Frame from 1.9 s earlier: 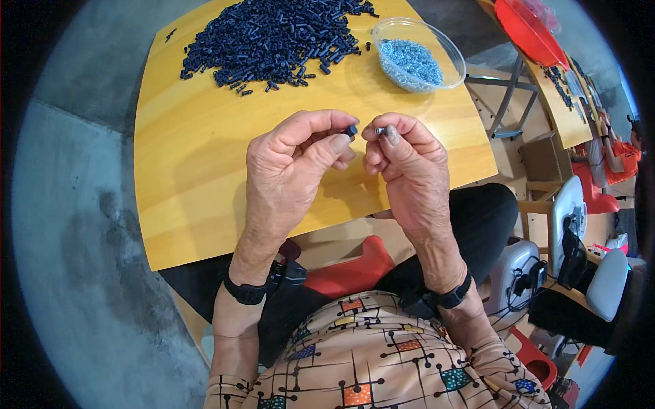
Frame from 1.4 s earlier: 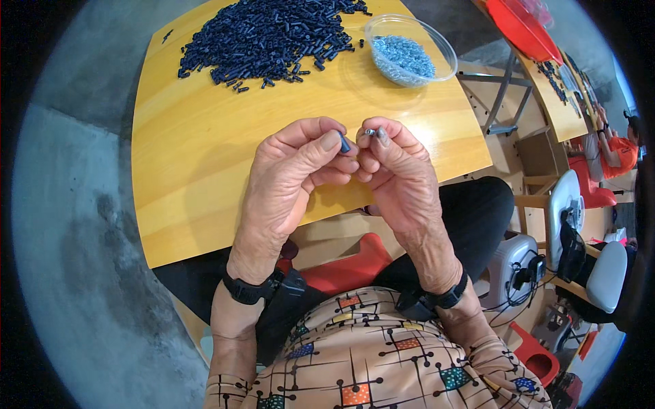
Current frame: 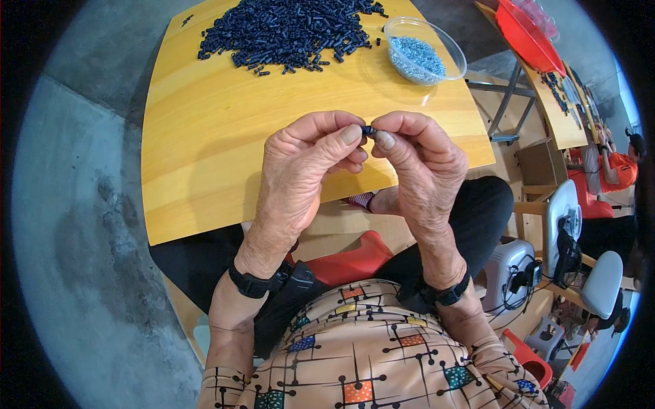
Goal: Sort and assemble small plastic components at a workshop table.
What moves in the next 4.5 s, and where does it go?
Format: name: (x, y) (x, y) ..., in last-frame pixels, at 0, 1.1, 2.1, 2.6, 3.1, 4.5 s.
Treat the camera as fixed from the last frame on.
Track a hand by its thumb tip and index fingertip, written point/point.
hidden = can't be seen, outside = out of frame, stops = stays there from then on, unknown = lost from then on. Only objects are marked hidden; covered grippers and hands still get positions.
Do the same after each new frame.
dark blue plastic connector: (366, 131) (366, 133) (372, 141) (373, 149) (361, 135) (306, 101)
left hand: (349, 131)/(355, 121) (349, 134)/(354, 122) (356, 140)/(359, 133) (359, 148)/(364, 141) (350, 136)/(358, 132) (288, 102)/(302, 97)
right hand: (377, 137)/(380, 122) (375, 139)/(375, 123) (386, 139)/(374, 125) (380, 144)/(374, 129) (367, 131)/(364, 121) (366, 46)/(365, 40)

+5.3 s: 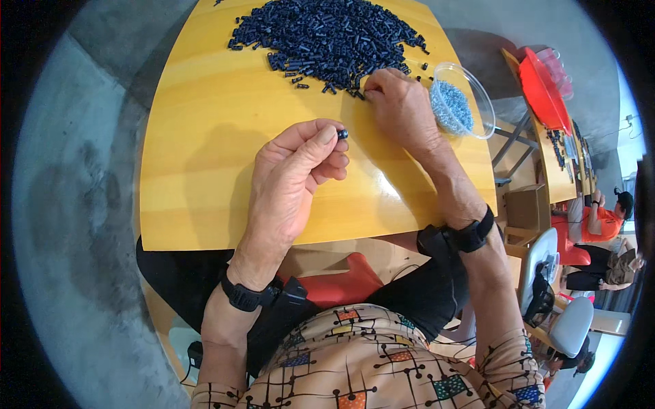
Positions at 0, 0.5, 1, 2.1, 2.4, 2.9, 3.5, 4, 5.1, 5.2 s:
dark blue plastic connector: (341, 134) (348, 146) (353, 162) (362, 174) (360, 177) (357, 175) (365, 181) (372, 191) hidden hidden
dark blue plastic connector: (361, 96) (381, 146) (368, 163) (369, 173) (365, 176) (363, 177) (375, 183) (378, 192) hidden hidden
left hand: (325, 132)/(338, 131) (335, 141)/(343, 136) (340, 158)/(347, 151) (351, 170)/(350, 163) (351, 173)/(352, 165) (350, 166)/(354, 159) (360, 184)/(361, 167) (364, 199)/(370, 178) (360, 207)/(376, 195) (360, 208)/(376, 196)
right hand: (374, 92)/(373, 88) (390, 144)/(376, 132) (385, 167)/(371, 154) (383, 173)/(369, 170) (379, 176)/(362, 173) (376, 181)/(353, 172) (390, 188)/(367, 182) (393, 193)/(369, 193) (397, 187)/(365, 204) (398, 186)/(364, 205)

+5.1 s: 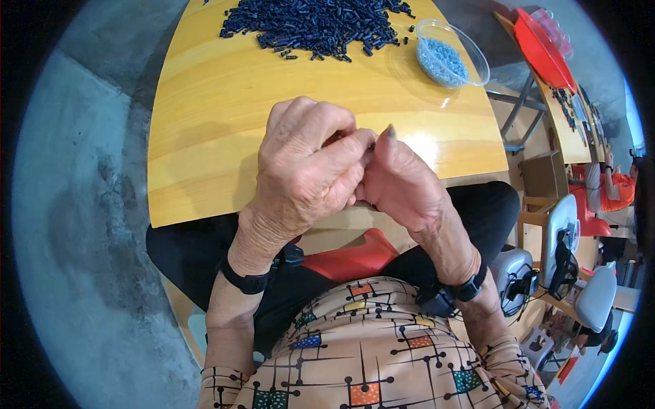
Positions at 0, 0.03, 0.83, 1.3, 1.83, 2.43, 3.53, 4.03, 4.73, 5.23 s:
left hand: (350, 153)/(363, 136) (351, 155)/(363, 137) (368, 175)/(385, 142) (370, 165)/(378, 137) (366, 158)/(379, 139) (382, 156)/(396, 139) (194, 88)/(198, 68) (232, 30)/(218, 16) (265, 24)/(255, 14) (290, 57)/(260, 35)
right hand: (385, 127)/(355, 148) (386, 126)/(355, 149) (373, 165)/(359, 173) (369, 160)/(354, 172) (368, 159)/(350, 169) (394, 149)/(375, 168) (485, 78)/(479, 77) (494, 111)/(492, 94) (478, 112)/(479, 95) (477, 111)/(478, 95)

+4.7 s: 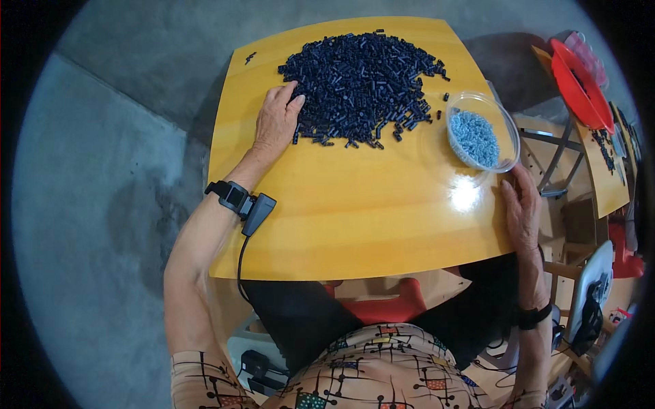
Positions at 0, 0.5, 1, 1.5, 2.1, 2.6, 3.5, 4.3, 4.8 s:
dark blue plastic connector: hidden (343, 173) (372, 198) (372, 198) (372, 198) (391, 177) (404, 167) stops
dark blue plastic connector: hidden hidden hidden (302, 178) (302, 178) (302, 178) (313, 186) (379, 222) (408, 213)
left hand: (304, 98)/(294, 84) (327, 143)/(299, 114) (345, 151)/(319, 115) (294, 106)/(276, 90) (292, 111)/(288, 98) (301, 180)/(302, 161) (307, 186)/(308, 178) (369, 221)/(373, 213) (398, 214)/(409, 204)
right hand: (508, 185)/(511, 165) (507, 183)/(510, 165) (505, 185)/(510, 166) (503, 183)/(507, 164) (489, 209)/(490, 194) (405, 167)/(405, 158) (407, 160)/(411, 158) (405, 171)/(407, 162) (485, 142)/(485, 132)

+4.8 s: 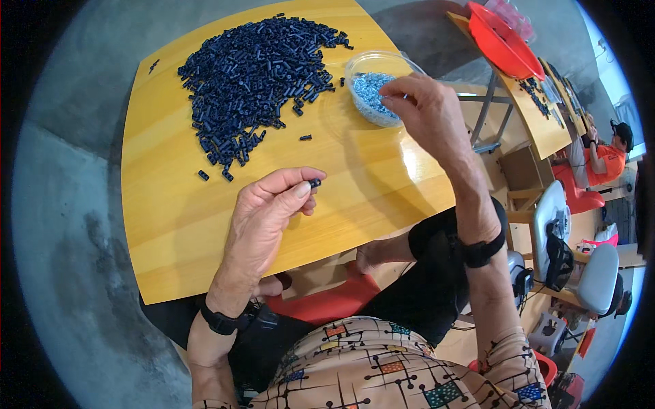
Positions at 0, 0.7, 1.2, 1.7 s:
dark blue plastic connector: (313, 183) (301, 173) (314, 173) (320, 179)
left hand: (305, 189)/(317, 176) (293, 177)/(308, 168) (306, 178)/(318, 166) (312, 184)/(322, 172)
right hand: (395, 96)/(392, 87) (394, 85)/(390, 83) (401, 75)/(389, 78) (378, 94)/(375, 83)

